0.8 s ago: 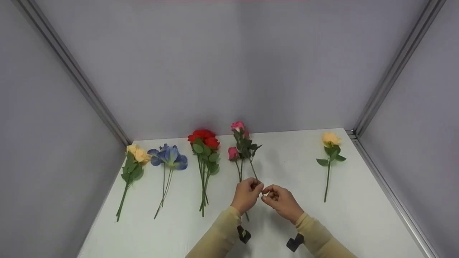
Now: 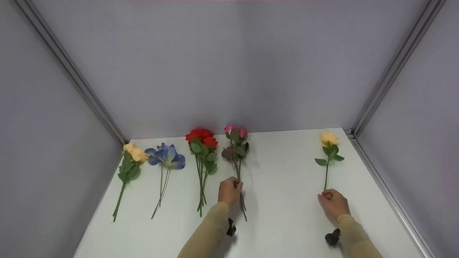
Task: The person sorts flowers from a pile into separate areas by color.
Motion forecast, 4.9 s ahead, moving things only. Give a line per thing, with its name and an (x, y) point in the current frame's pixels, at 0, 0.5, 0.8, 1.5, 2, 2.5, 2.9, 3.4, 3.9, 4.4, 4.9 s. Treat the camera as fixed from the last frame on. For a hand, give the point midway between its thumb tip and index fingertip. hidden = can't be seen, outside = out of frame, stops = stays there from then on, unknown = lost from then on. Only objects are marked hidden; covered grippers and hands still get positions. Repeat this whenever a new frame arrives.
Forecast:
yellow rose with stem: (328, 160) (328, 160) (328, 160) (328, 160) (328, 160) (328, 161) (322, 156) (296, 143) (264, 147) (253, 148) (221, 140)
left hand: (241, 183) (239, 188) (238, 189) (238, 189) (238, 188) (232, 179) (238, 175) (260, 173) (274, 179) (258, 181) (219, 172)
right hand: (319, 195) (322, 194) (322, 194) (321, 195) (321, 195) (322, 194) (312, 179) (291, 176) (271, 189) (262, 196) (263, 198)

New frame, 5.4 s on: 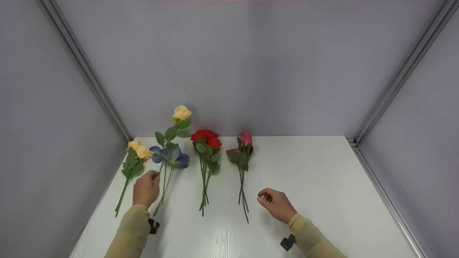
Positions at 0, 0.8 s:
yellow rose with stem: (169, 145) (130, 172)
left hand: (158, 176) (117, 201)
right hand: (257, 198) (284, 202)

